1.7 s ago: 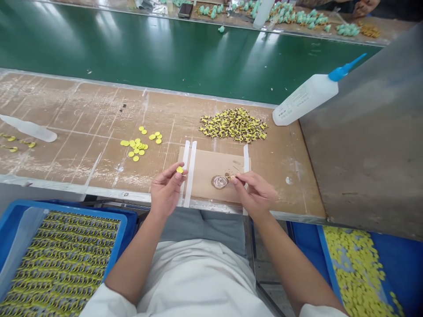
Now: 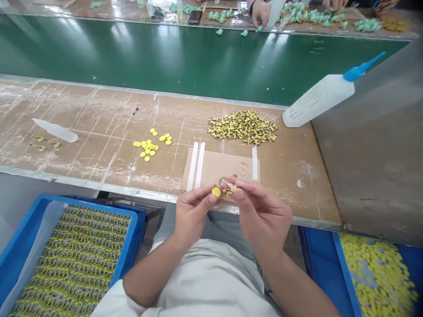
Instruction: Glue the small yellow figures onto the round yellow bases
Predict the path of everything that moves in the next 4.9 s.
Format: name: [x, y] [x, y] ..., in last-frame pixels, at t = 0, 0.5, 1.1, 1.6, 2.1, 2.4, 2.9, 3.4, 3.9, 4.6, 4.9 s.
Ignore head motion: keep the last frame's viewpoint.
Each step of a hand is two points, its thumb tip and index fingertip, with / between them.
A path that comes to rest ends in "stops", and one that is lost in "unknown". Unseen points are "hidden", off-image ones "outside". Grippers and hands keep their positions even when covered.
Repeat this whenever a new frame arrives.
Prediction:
round yellow base: [216, 192] [215, 194] [215, 195] [215, 195] [214, 196] [213, 196] [211, 198] [219, 203] [222, 210] [231, 239] [233, 245]
small yellow and black figure: [229, 192] [222, 193] [220, 195] [219, 195] [218, 196] [217, 196] [214, 195] [222, 200] [225, 205] [232, 232] [233, 237]
left hand: [217, 196]/[214, 185] [216, 200]/[212, 187] [216, 200]/[212, 188] [215, 200]/[212, 190] [215, 202]/[212, 192] [214, 203]/[211, 192] [213, 203]/[208, 192] [219, 208]/[212, 197] [224, 213]/[218, 205] [228, 244]/[227, 236] [227, 249]/[227, 245]
right hand: [237, 192]/[238, 185] [230, 193]/[230, 189] [228, 195]/[228, 191] [227, 197]/[229, 193] [227, 199]/[227, 194] [224, 196]/[224, 194] [220, 197]/[220, 194] [227, 201]/[228, 197] [227, 204]/[229, 197] [234, 229]/[235, 228] [233, 234]/[235, 232]

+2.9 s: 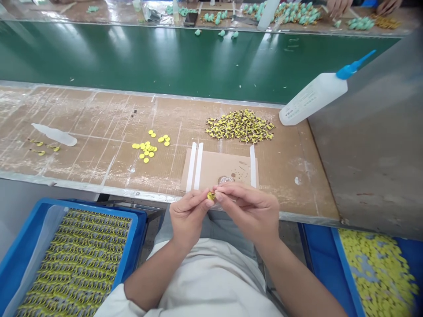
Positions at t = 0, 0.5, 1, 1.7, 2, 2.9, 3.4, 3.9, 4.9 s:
round yellow base: [210, 197] [217, 202] [221, 209] [229, 236] [231, 242] [219, 208] [220, 211] [221, 212] [193, 218]
small yellow and black figure: [213, 194] [220, 199] [223, 204] [230, 229] [231, 234] [224, 208] [225, 212] [226, 212] [198, 215]
left hand: [212, 202]/[206, 192] [217, 207]/[211, 196] [223, 212]/[217, 204] [227, 242]/[225, 233] [226, 246]/[226, 242] [216, 214]/[217, 215] [217, 218]/[217, 221] [221, 218]/[218, 219] [198, 224]/[191, 217]
right hand: [219, 196]/[218, 193] [225, 200]/[226, 196] [226, 202]/[227, 196] [232, 227]/[232, 225] [231, 232]/[232, 229] [227, 212]/[234, 208] [228, 213]/[234, 214] [229, 210]/[233, 210] [198, 215]/[205, 212]

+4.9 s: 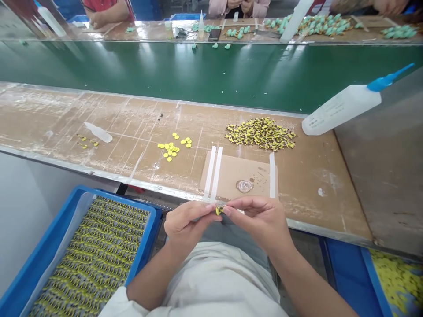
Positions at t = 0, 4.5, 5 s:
left hand: [220, 218]/[217, 209] [150, 144]/[142, 143] [182, 160]/[179, 155]
right hand: [223, 209]/[227, 207] [281, 228]/[284, 230] [305, 202]/[277, 195]

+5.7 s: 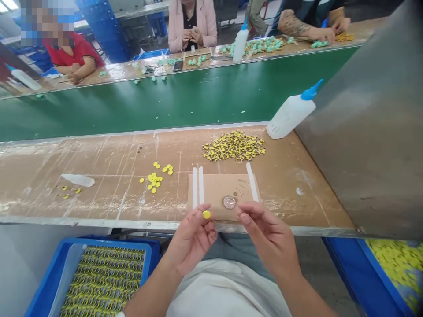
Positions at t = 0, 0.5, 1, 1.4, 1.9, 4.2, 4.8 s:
round yellow base: [207, 215] [215, 225] [222, 225] [209, 232] [186, 214] [171, 185] [186, 189]
small yellow and black figure: hidden hidden hidden hidden hidden [252, 173] [236, 196]
left hand: [203, 211]/[208, 204] [213, 222]/[214, 214] [217, 241]/[200, 213] [214, 236]/[193, 211] [185, 218]/[176, 193] [171, 186]/[168, 179] [187, 190]/[184, 186]
right hand: [241, 215]/[238, 208] [219, 227]/[214, 228] [224, 221]/[224, 234] [213, 229]/[211, 236] [223, 179]/[225, 181] [252, 177]/[251, 176] [240, 197]/[239, 194]

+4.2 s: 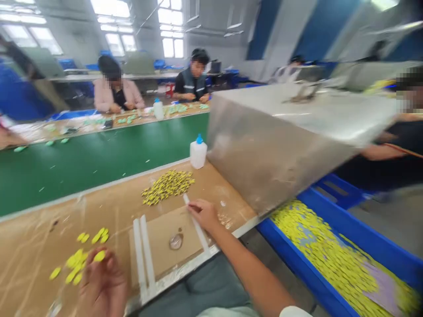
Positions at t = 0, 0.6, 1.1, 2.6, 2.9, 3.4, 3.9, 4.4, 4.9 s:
round yellow base: [100, 256] [124, 252] [128, 249] [126, 250] [125, 251] [143, 258] [151, 265] stops
small yellow and black figure: [188, 204] [177, 233] [175, 235] [174, 237] [175, 237] [169, 240] [154, 261] [152, 262] [150, 265]
left hand: [98, 258]/[95, 251] [125, 253]/[122, 249] [127, 251]/[126, 246] [124, 253]/[123, 247] [125, 253]/[123, 248] [142, 262]/[139, 251] [150, 268]/[148, 258] [151, 270]/[149, 260] [150, 270]/[147, 262]
right hand: [189, 208]/[188, 207] [180, 232]/[179, 230] [179, 235]/[179, 234] [181, 235]/[176, 233] [181, 235]/[178, 233] [172, 239]/[173, 234] [161, 258]/[157, 252] [160, 259]/[156, 255] [158, 261]/[153, 258]

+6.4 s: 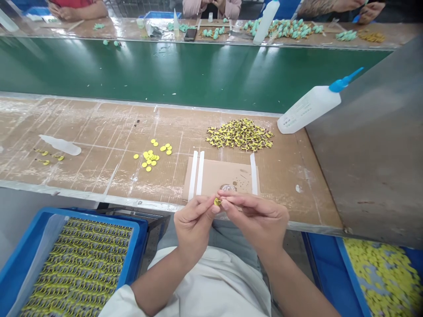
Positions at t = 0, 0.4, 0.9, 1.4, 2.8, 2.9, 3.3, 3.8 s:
round yellow base: [216, 203] [222, 208] [218, 211] [218, 214] [229, 222] [230, 225] [234, 235] [234, 238]
small yellow and black figure: [219, 202] [226, 206] [221, 209] [220, 209] [231, 217] [232, 219] [234, 229] [234, 232]
left hand: [216, 209]/[214, 197] [222, 214]/[222, 200] [220, 217]/[218, 205] [220, 218]/[217, 206] [224, 222]/[229, 216] [226, 224]/[227, 216] [226, 234]/[212, 203] [227, 237]/[203, 195]
right hand: [224, 203]/[227, 203] [230, 211]/[235, 209] [225, 213]/[229, 214] [223, 212]/[231, 214] [234, 214]/[236, 210] [233, 217]/[237, 213] [232, 225]/[235, 216] [228, 228]/[232, 218]

